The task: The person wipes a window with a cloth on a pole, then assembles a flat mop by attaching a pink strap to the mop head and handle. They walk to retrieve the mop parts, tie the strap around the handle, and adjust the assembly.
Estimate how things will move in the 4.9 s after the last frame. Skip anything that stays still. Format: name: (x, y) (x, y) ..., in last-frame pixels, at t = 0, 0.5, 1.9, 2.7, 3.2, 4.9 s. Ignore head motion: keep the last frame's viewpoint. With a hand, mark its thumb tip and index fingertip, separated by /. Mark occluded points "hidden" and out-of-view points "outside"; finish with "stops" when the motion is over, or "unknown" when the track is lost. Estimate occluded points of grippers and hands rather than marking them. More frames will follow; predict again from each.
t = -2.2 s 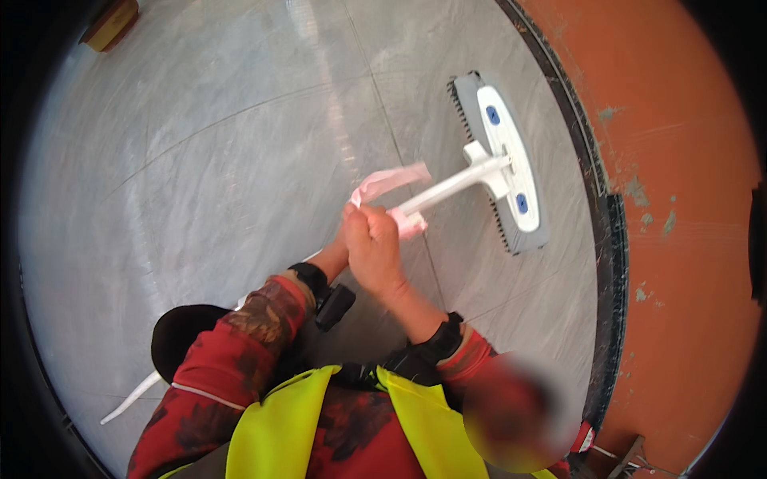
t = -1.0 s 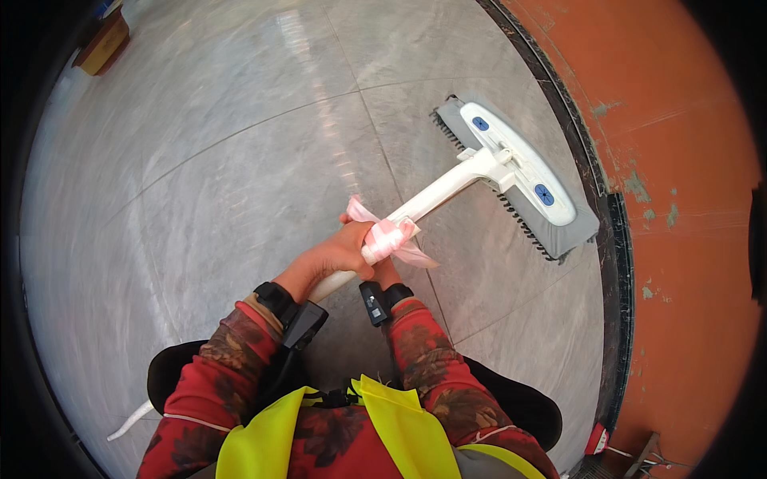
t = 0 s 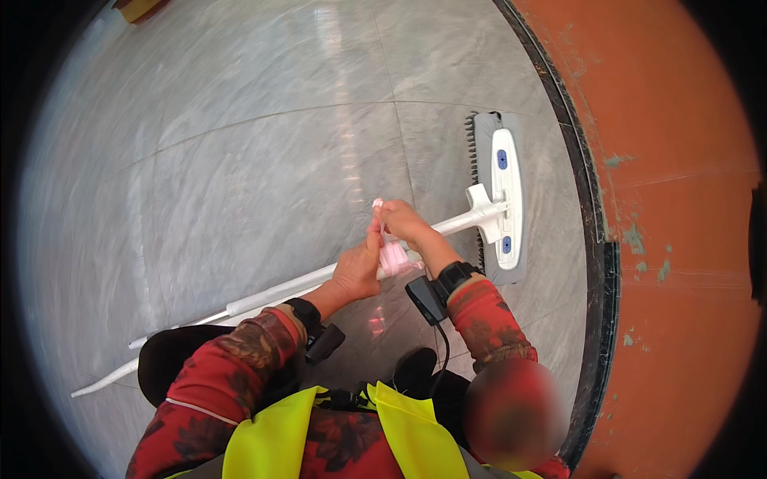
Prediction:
white flat mop with grey head: (441, 228) (432, 228) (433, 229) (437, 231) (435, 231) (424, 229)
pink strap: (393, 254) (372, 212) (399, 256) stops
long white tapered pole: (252, 314) (259, 323) (339, 289) (349, 282) (344, 286) (222, 330)
left hand: (377, 275)/(379, 242) (386, 269)/(381, 251) (380, 282)/(387, 263) (391, 237)/(394, 246) (390, 275)/(389, 244) (374, 268)/(371, 246)
right hand: (370, 210)/(372, 225) (378, 232)/(370, 250) (387, 252)/(380, 249) (428, 256)/(417, 256) (414, 264)/(418, 269) (362, 234)/(364, 241)

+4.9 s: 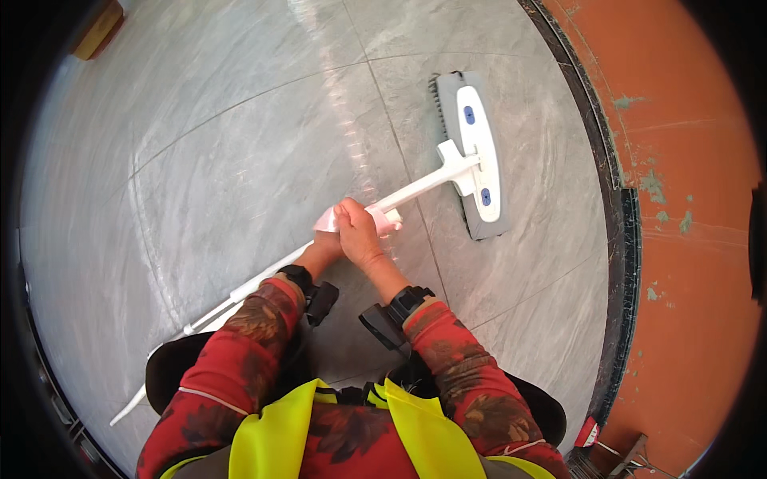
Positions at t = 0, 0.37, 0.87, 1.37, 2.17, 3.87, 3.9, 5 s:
white flat mop with grey head: (413, 190) (431, 181) (417, 189) (408, 187) stops
long white tapered pole: (228, 315) (231, 318) (248, 302) (247, 293) stops
left hand: (364, 237)/(360, 215) (361, 206)/(368, 208) (373, 234)/(380, 218) stops
right hand: (337, 208)/(342, 214) (386, 199)/(390, 191) (399, 223)/(405, 224) (405, 225)/(411, 223) (403, 228)/(404, 230) (399, 228)/(397, 232) (398, 229)/(396, 233) (400, 230)/(398, 238)

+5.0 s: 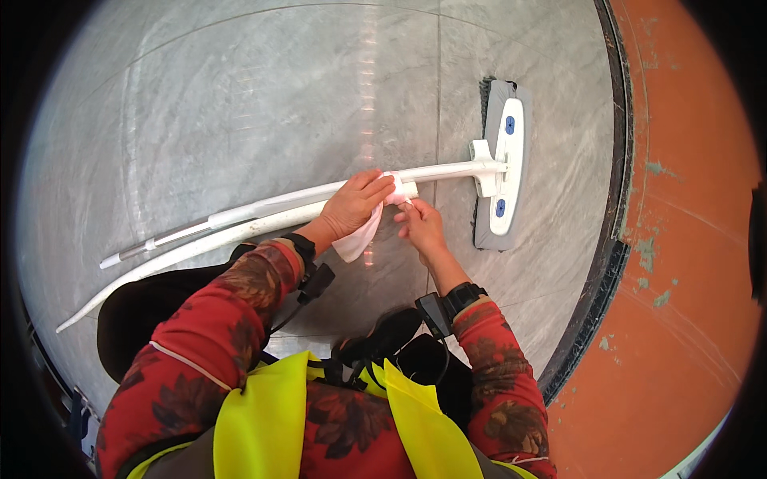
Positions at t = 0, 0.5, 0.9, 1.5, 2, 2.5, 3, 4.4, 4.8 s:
pink strap: (388, 198) (388, 196) (395, 194) (396, 190) (405, 183) (410, 176) (386, 191) (393, 181) (389, 198)
left hand: (375, 202)/(393, 185) (376, 203)/(393, 185) (377, 201)/(392, 184) (396, 187)/(387, 189) (403, 186)/(398, 190) (397, 199)/(403, 193) (375, 189)/(386, 176) (406, 218)/(400, 220) (406, 174)/(393, 191)
right hand: (404, 205)/(399, 213) (403, 201)/(397, 211) (416, 204)/(410, 208) (426, 193)/(424, 203) (412, 197)/(409, 196) (403, 197)/(406, 192) (395, 184)/(398, 187) (404, 206)/(405, 203) (409, 210)/(409, 214)

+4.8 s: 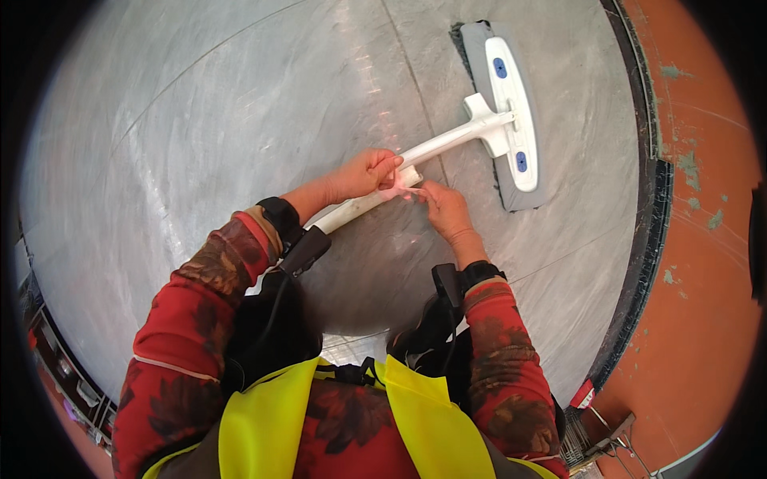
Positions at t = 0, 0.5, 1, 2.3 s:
pink strap: (395, 189) (415, 179) (401, 175) (407, 162)
left hand: (401, 161)/(396, 182) (410, 197)/(405, 188) (405, 192)/(398, 190) (395, 186)/(400, 172)
right hand: (422, 193)/(424, 198) (417, 198)/(418, 194) (413, 180)/(410, 171) (408, 174)/(410, 176)

